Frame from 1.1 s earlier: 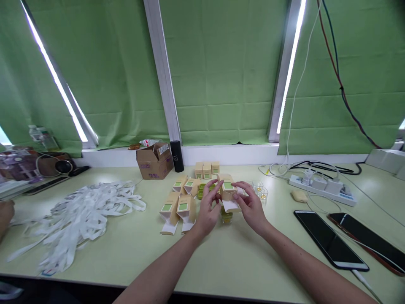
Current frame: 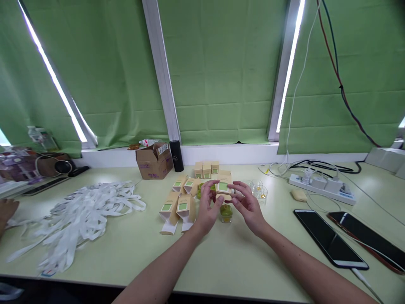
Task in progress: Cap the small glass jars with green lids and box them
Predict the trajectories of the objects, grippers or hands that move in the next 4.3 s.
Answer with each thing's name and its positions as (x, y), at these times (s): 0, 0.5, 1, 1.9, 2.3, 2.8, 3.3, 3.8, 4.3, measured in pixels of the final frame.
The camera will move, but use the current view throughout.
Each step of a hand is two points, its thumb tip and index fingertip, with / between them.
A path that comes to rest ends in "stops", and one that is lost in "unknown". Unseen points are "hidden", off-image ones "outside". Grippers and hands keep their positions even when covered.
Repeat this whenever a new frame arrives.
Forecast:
small kraft box with green label: (225, 188) (224, 189) (225, 189) (225, 188) (226, 182) (215, 181) (217, 189) (216, 203) (223, 209)
small glass jar with green lid: (226, 214) (226, 214) (226, 214) (226, 214) (226, 214) (226, 214) (229, 208) (231, 205) (232, 205)
left hand: (223, 196)/(219, 183) (222, 193)/(218, 184) (224, 196)/(220, 185) (223, 195)/(220, 184) (218, 192)/(219, 182) (217, 189)/(208, 179) (213, 198)/(213, 186) (215, 210)/(213, 190) (211, 197)/(211, 200)
right hand: (234, 198)/(229, 187) (231, 202)/(229, 189) (232, 197)/(230, 188) (232, 196)/(229, 185) (232, 200)/(233, 178) (230, 208)/(222, 201) (233, 213)/(229, 201) (235, 208)/(231, 199) (235, 208)/(232, 202)

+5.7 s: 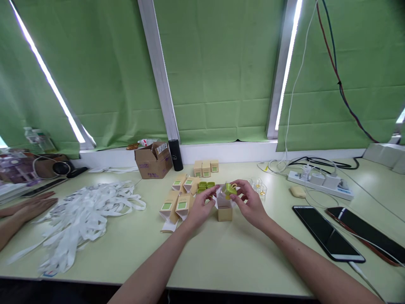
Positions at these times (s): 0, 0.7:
small glass jar with green lid: (230, 191) (225, 201)
right hand: (232, 194)/(233, 186) (228, 204)/(225, 199)

